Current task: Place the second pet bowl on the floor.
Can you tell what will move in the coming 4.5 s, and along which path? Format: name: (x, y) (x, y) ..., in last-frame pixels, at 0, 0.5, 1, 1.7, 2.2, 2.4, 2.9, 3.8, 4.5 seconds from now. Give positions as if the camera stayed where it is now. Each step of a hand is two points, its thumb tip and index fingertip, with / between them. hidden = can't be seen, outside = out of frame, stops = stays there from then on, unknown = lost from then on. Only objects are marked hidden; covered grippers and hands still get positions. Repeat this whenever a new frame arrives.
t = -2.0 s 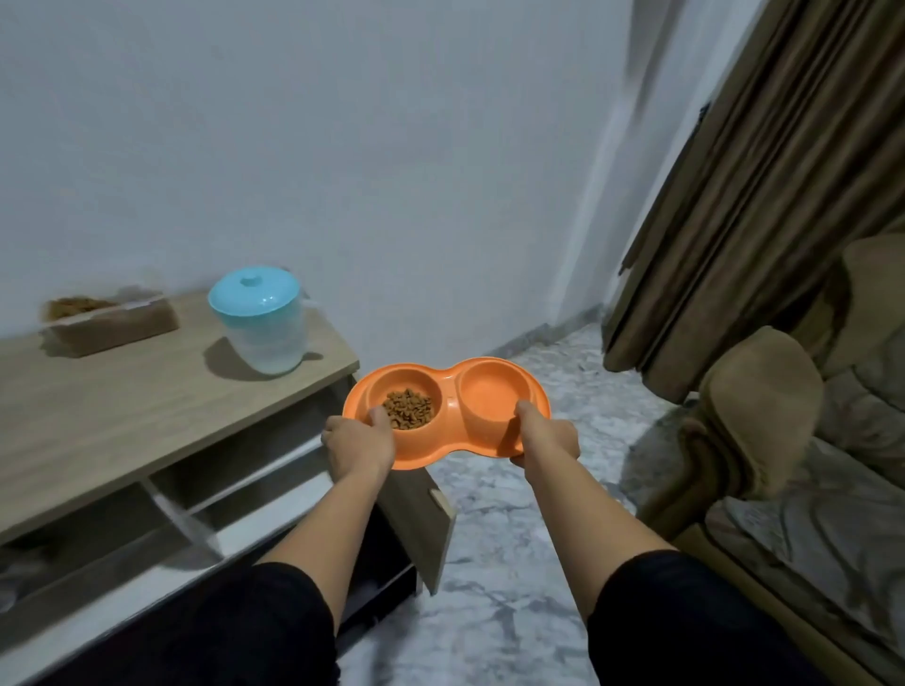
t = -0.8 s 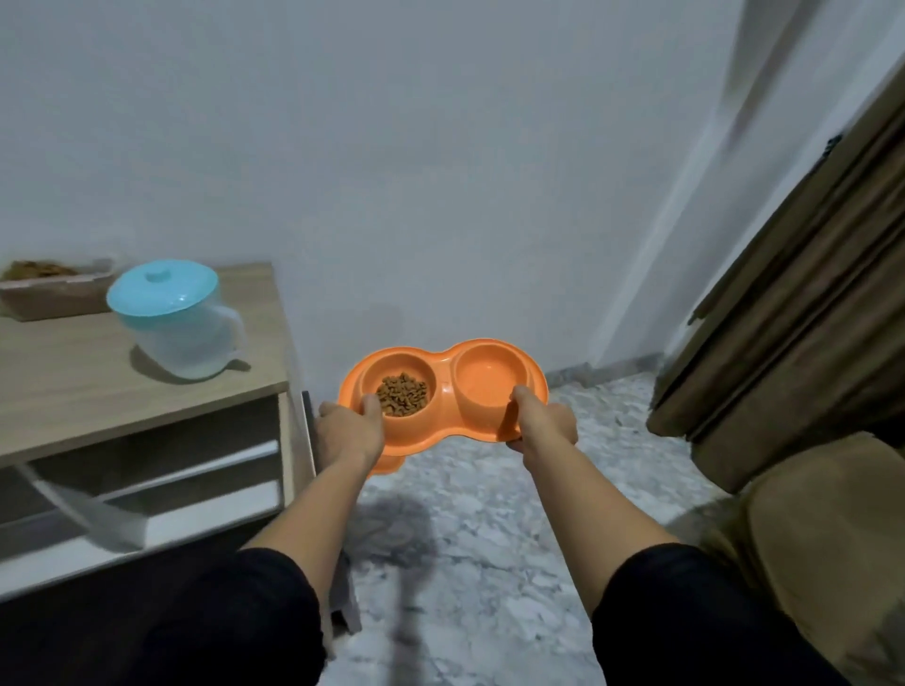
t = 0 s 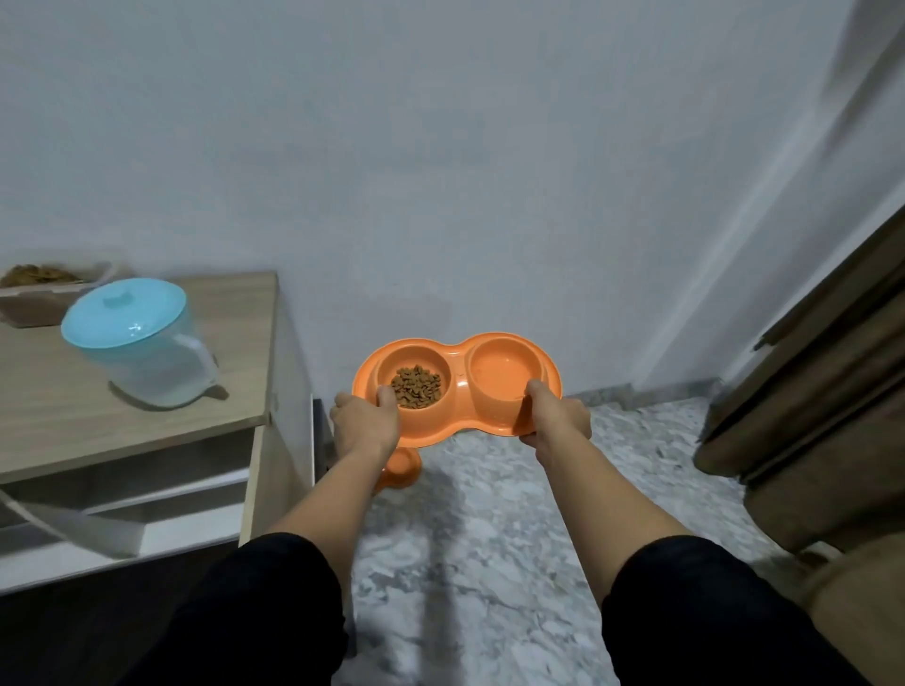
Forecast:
orange double pet bowl: (457, 386) (457, 362) (483, 333) (467, 409) (453, 436) (453, 444) (457, 445) (460, 453) (458, 454)
left hand: (377, 387)/(347, 405) (390, 364)/(364, 383) (432, 339)/(405, 359) (430, 416)/(415, 420) (421, 441)/(408, 444) (425, 451)/(413, 453) (435, 451)/(416, 453) (437, 459)/(428, 467) (437, 457)/(430, 468)
right hand: (524, 386)/(539, 404) (516, 354)/(528, 372) (531, 323)/(542, 336) (501, 407)/(510, 413) (481, 436)/(489, 440) (481, 442)/(488, 447) (482, 441)/(490, 450) (485, 451)/(492, 460) (482, 450)/(485, 462)

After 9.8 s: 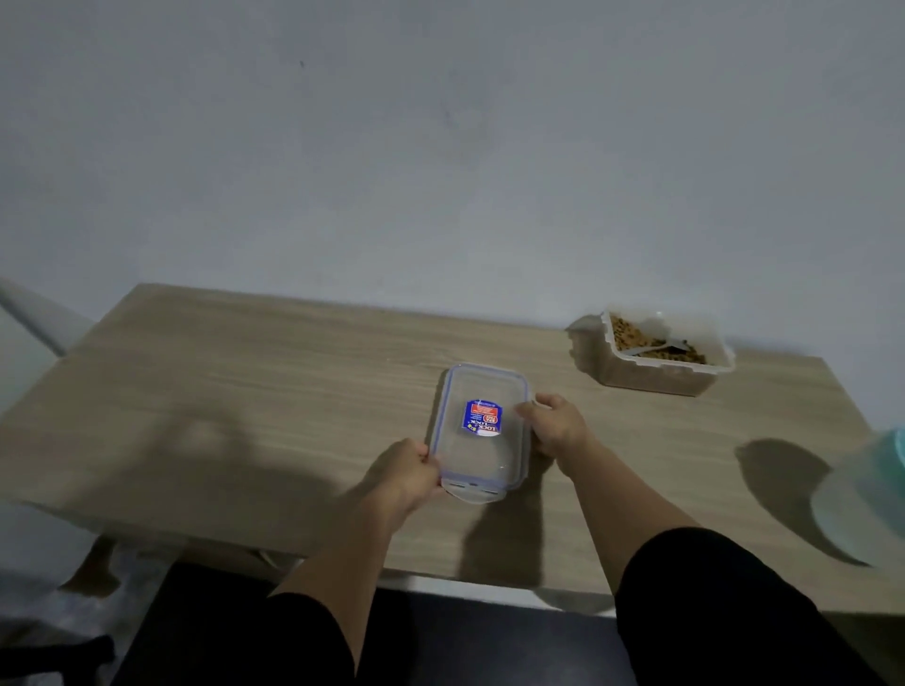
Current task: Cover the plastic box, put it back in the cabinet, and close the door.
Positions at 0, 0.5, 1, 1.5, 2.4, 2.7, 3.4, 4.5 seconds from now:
clear plastic lid with blue label: (482, 427) (579, 395) (676, 330) (662, 335) (665, 337) (668, 337) (662, 339) (662, 353)
clear plastic box of pet food: (662, 355) (662, 355) (662, 355) (662, 355) (662, 355) (662, 355) (662, 355) (657, 380)
left hand: (436, 460)/(444, 469) (520, 378)/(511, 365) (628, 338)/(594, 324) (622, 329)/(590, 323) (617, 334)/(600, 331) (619, 334)/(597, 303) (650, 308)/(634, 303) (601, 336)/(577, 338)
right hand: (513, 406)/(532, 399) (639, 385)/(644, 392) (741, 344)/(738, 348) (724, 342)/(732, 345) (727, 344)/(725, 340) (663, 361)/(699, 317) (662, 376)/(696, 319) (697, 390)/(710, 366)

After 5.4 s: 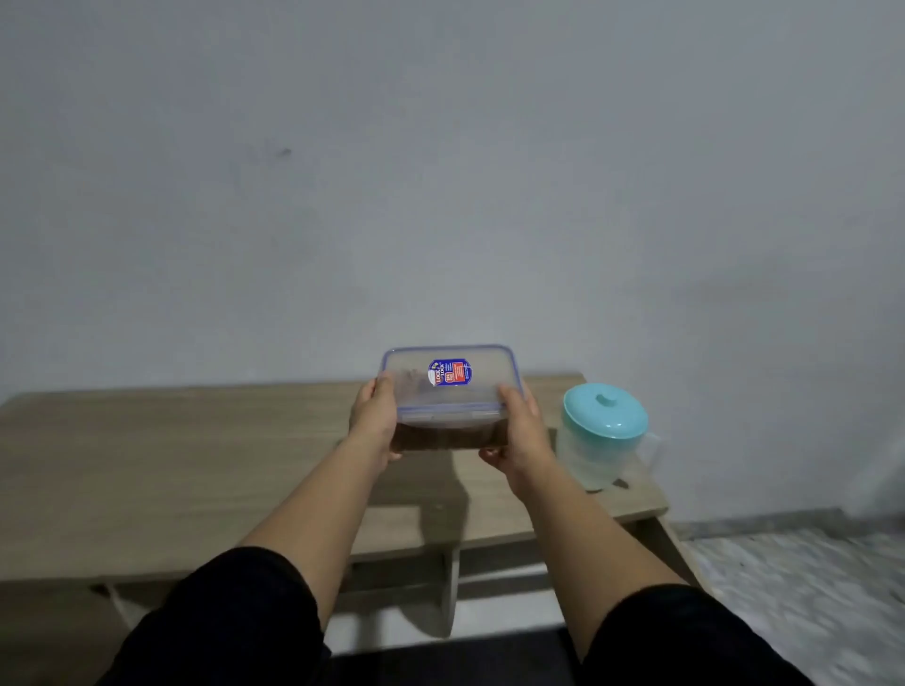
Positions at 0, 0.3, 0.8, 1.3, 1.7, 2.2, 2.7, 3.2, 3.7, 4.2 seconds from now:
clear plastic lid with blue label: (451, 376) (469, 398) (549, 437) (600, 526) (582, 599) (550, 601) (541, 570) (536, 545) stops
clear plastic box of pet food: (451, 412) (469, 437) (545, 476) (593, 556) (576, 619) (547, 622) (537, 587) (533, 562) stops
left hand: (387, 374)/(392, 378) (396, 386)/(400, 392) (457, 432)/(454, 431) (520, 508)/(517, 499) (519, 585)/(519, 570) (521, 597)/(498, 576) (524, 602)/(490, 561) (503, 585)/(482, 562) (495, 584)/(475, 562) (520, 619)/(511, 592)
right hand: (498, 388)/(502, 378) (523, 407)/(525, 400) (599, 437)/(582, 442) (648, 525)/(627, 513) (622, 603)/(614, 579) (583, 608)/(579, 586) (557, 598)/(574, 556) (559, 574)/(567, 551) (577, 579)/(592, 557) (615, 607)/(621, 581)

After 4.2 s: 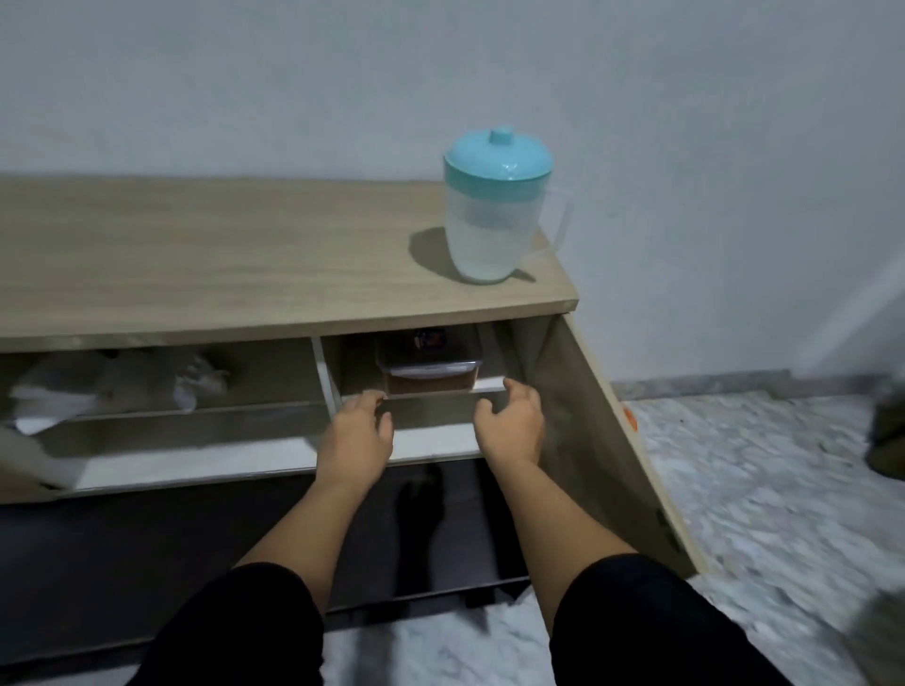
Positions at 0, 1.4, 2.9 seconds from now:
wooden cabinet door: (611, 453) (479, 439) (478, 385)
left hand: (382, 412)/(379, 390) (256, 357)/(271, 301) (242, 355)/(272, 293)
right hand: (490, 397)/(507, 376) (413, 434)/(434, 454) (345, 362)/(341, 338)

